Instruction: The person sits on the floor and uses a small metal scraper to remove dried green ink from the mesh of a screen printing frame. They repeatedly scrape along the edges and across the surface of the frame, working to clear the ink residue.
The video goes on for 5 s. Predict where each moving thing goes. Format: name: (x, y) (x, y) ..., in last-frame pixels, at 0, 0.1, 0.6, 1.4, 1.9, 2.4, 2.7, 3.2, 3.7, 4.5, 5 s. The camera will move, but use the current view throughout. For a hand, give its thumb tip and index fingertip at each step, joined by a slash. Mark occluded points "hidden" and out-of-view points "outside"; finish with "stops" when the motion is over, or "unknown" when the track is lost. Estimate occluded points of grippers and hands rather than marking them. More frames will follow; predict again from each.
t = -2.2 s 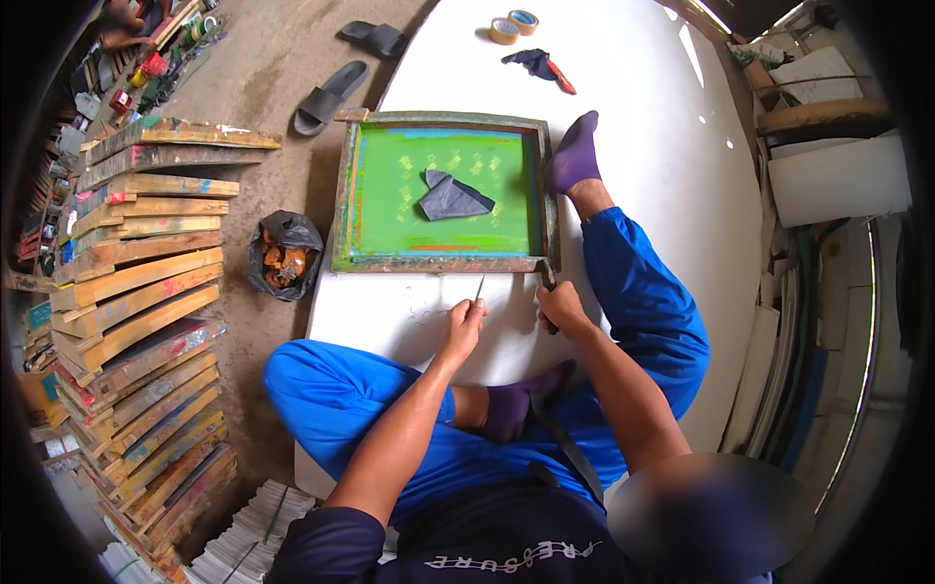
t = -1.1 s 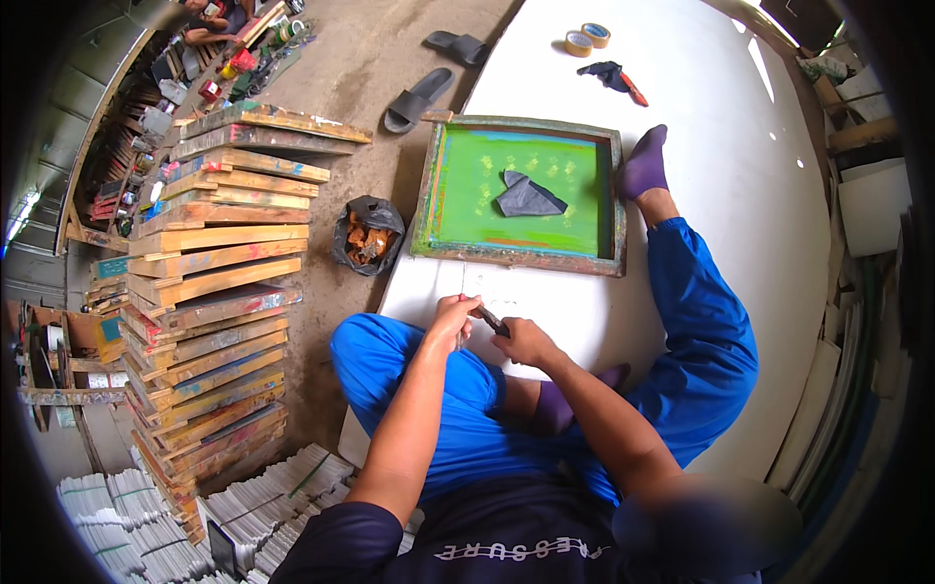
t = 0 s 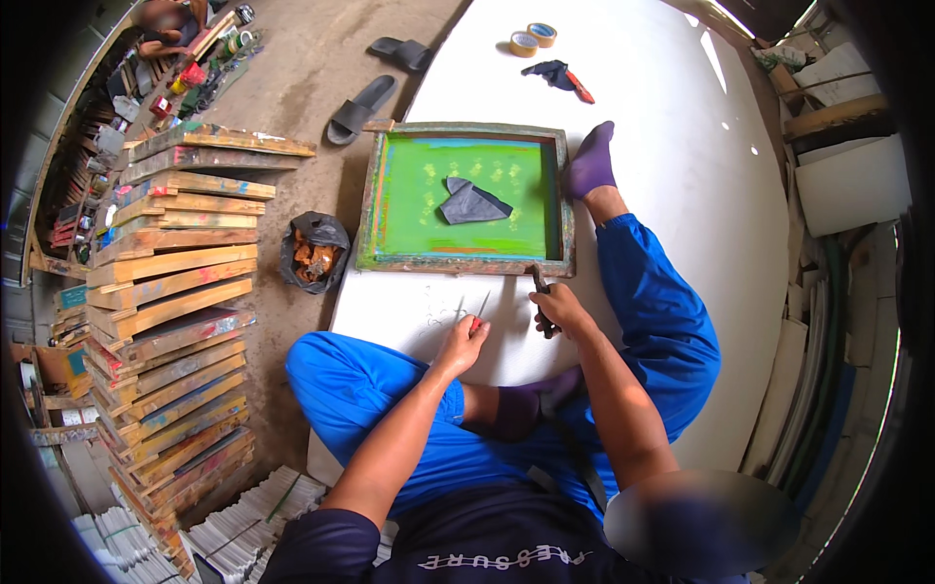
red-handled screwdriver: (478, 317) (480, 314) (484, 313) (468, 303) (439, 303) (431, 304) (436, 304) (472, 299) (518, 256) (429, 311) (444, 304)
black pliers: (544, 301) (545, 300) (551, 295) (518, 319) (493, 333) (540, 298) (540, 297) (547, 298) (534, 300) stops
left hand: (487, 326)/(478, 333) (489, 326)/(482, 328) (494, 322)/(488, 325) (484, 309)/(486, 310) (457, 306)/(456, 312) (457, 307)/(447, 317) (461, 308)/(451, 317) (489, 303)/(477, 307) (519, 266)/(515, 259) (437, 319)/(427, 323) (453, 311)/(442, 317)
right hand: (533, 295)/(540, 308) (534, 293)/(541, 305) (544, 292)/(547, 302) (512, 326)/(523, 325) (480, 335)/(484, 336) (526, 290)/(533, 298) (524, 290)/(535, 300) (535, 289)/(541, 298) (525, 294)/(526, 301) (520, 293)/(524, 302) (527, 291)/(531, 301)

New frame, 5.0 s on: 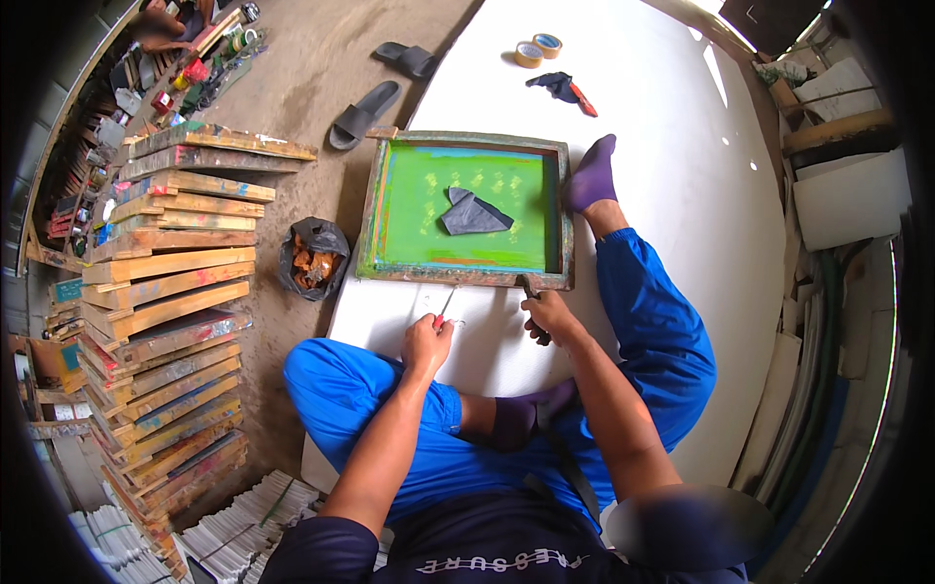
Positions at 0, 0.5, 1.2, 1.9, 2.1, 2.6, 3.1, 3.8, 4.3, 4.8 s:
red-handled screwdriver: (441, 314) (447, 312) (426, 308) (438, 310) (439, 310) (447, 312) (446, 307) (427, 308) (422, 311) (434, 309)
black pliers: (535, 310) (530, 304) (466, 342) (533, 311) (537, 307) (541, 307) (536, 302) (471, 346) (521, 316) (526, 310)
left hand: (450, 321)/(439, 327) (458, 319)/(445, 327) (445, 314)/(449, 323) (456, 317)/(446, 327) (456, 315)/(447, 326) (463, 315)/(455, 325) (463, 312)/(458, 323) (447, 316)/(448, 320) (443, 316)/(435, 330) (453, 315)/(443, 329)
right hand: (525, 303)/(527, 313) (526, 307)/(534, 310) (463, 355)/(470, 356) (523, 303)/(526, 314) (526, 300)/(530, 311) (534, 302)/(534, 302) (531, 305)/(534, 314) (462, 351)/(467, 355) (510, 313)/(514, 319) (515, 306)/(518, 319)

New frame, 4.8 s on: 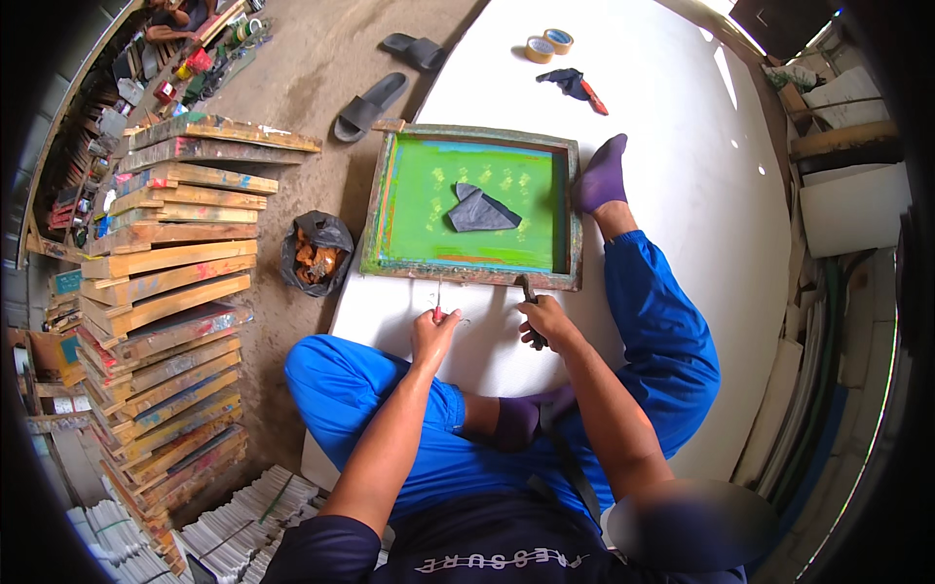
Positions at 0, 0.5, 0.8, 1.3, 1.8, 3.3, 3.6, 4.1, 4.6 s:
red-handled screwdriver: (438, 307) (446, 307) (441, 307) (444, 307) (447, 307) (417, 308) (418, 306) (436, 306) (445, 302)
black pliers: (532, 310) (531, 310) (527, 303) (532, 312) (537, 310) (468, 349) (498, 334) (539, 307) (554, 299)
left hand: (457, 312)/(447, 326) (465, 313)/(455, 327) (459, 311)/(450, 329) (460, 311)/(452, 328) (464, 310)/(455, 328) (440, 309)/(439, 316) (437, 303)/(439, 318) (455, 306)/(450, 322) (463, 303)/(456, 323)
right hand: (521, 306)/(523, 318) (524, 309)/(525, 321) (519, 303)/(525, 310) (521, 307)/(522, 315) (526, 303)/(527, 311) (458, 357)/(464, 358) (486, 332)/(488, 335) (528, 301)/(533, 313) (542, 298)/(550, 305)

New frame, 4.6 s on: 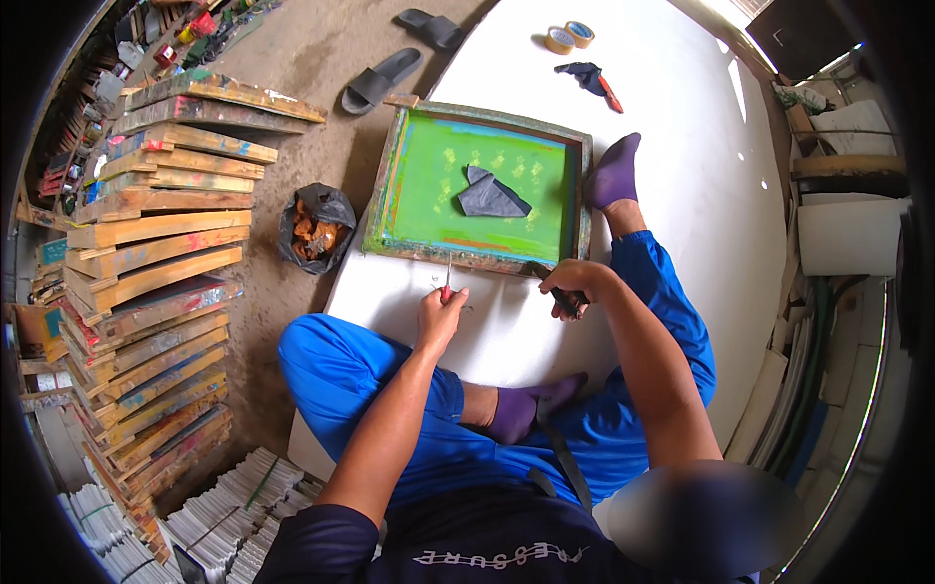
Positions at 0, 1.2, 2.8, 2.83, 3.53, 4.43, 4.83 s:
red-handled screwdriver: (447, 286) (432, 290) (439, 294) (440, 294) (449, 287) (433, 291) (408, 291)
black pliers: (557, 291) (473, 325) (528, 306) (529, 306) (535, 295) (476, 327) (487, 323)
left hand: (465, 289)/(457, 309) (453, 292)/(456, 303) (459, 297)/(456, 312) (459, 297)/(456, 312) (467, 292)/(462, 307) (455, 297)/(454, 302) (434, 289)/(433, 298)
right hand: (544, 289)/(552, 297) (464, 336)/(471, 339) (519, 302)/(520, 309) (521, 301)/(521, 309) (526, 297)/(529, 308) (470, 335)/(478, 345) (476, 326)/(479, 330)

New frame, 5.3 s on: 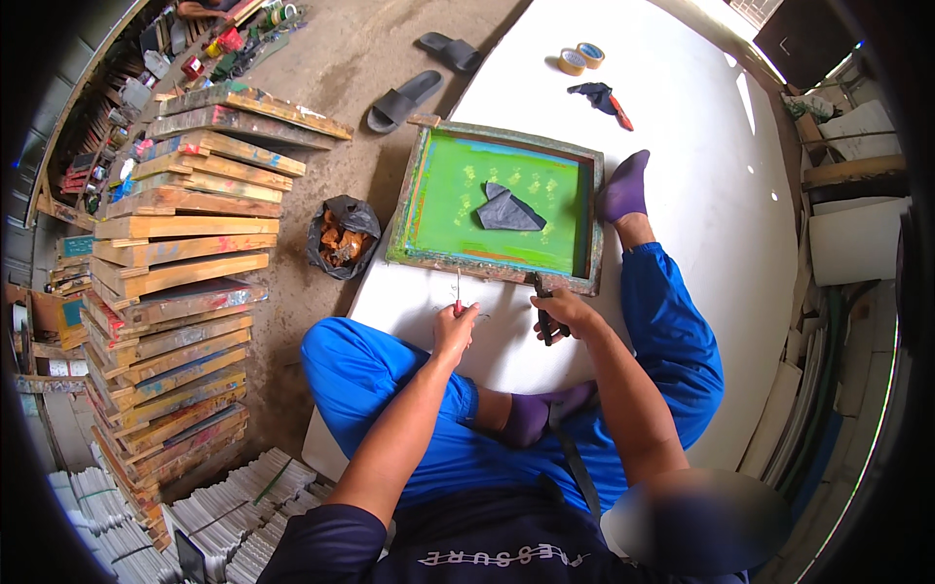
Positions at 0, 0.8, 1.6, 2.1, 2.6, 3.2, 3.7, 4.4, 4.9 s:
red-handled screwdriver: (459, 301) (467, 301) (431, 299) (452, 300) (459, 298) (460, 294) (455, 300) (426, 303) (442, 297)
black pliers: (544, 308) (543, 305) (499, 332) (537, 307) (552, 299) (535, 304) (513, 320) (515, 324) (545, 303)
left hand: (477, 304)/(472, 317) (485, 303)/(478, 319) (454, 298)/(452, 310) (471, 303)/(466, 316) (476, 302)/(471, 315) (477, 299)/(474, 310) (473, 302)/(476, 313) (447, 299)/(448, 311) (461, 296)/(464, 309)
right hand: (532, 299)/(538, 312) (535, 310)/(541, 326) (488, 334)/(494, 342) (527, 301)/(531, 313) (539, 299)/(543, 312) (529, 303)/(533, 322) (509, 324)/(516, 337) (501, 322)/(509, 333) (532, 298)/(540, 308)

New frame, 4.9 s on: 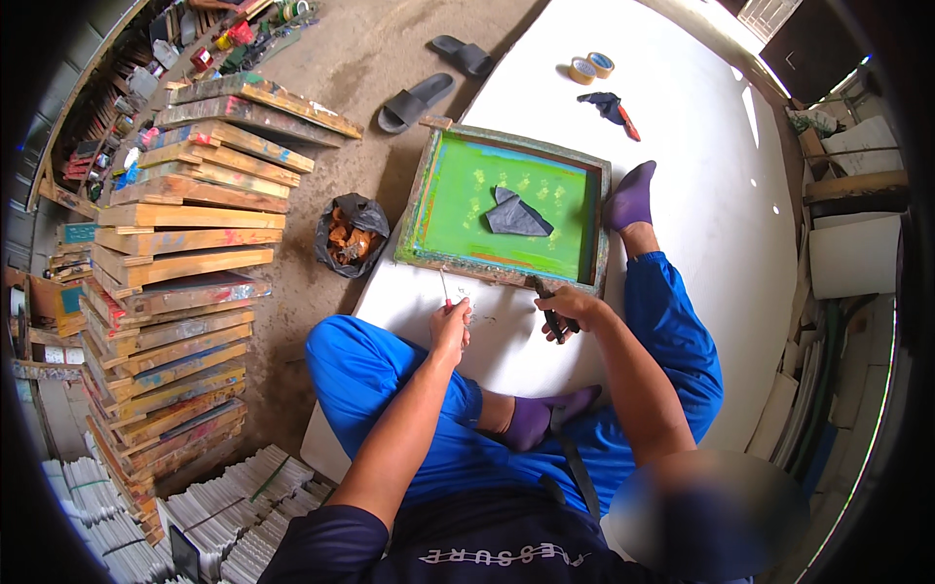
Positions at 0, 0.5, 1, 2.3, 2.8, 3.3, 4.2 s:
black pliers: (549, 308) (557, 300) (543, 307) (534, 315) (540, 308) (534, 307) (494, 337)
right hand: (537, 303)/(544, 313) (548, 300)/(553, 310) (537, 310)/(541, 326) (524, 309)/(526, 319) (531, 301)/(529, 310) (526, 308)/(529, 320) (484, 339)/(488, 345)

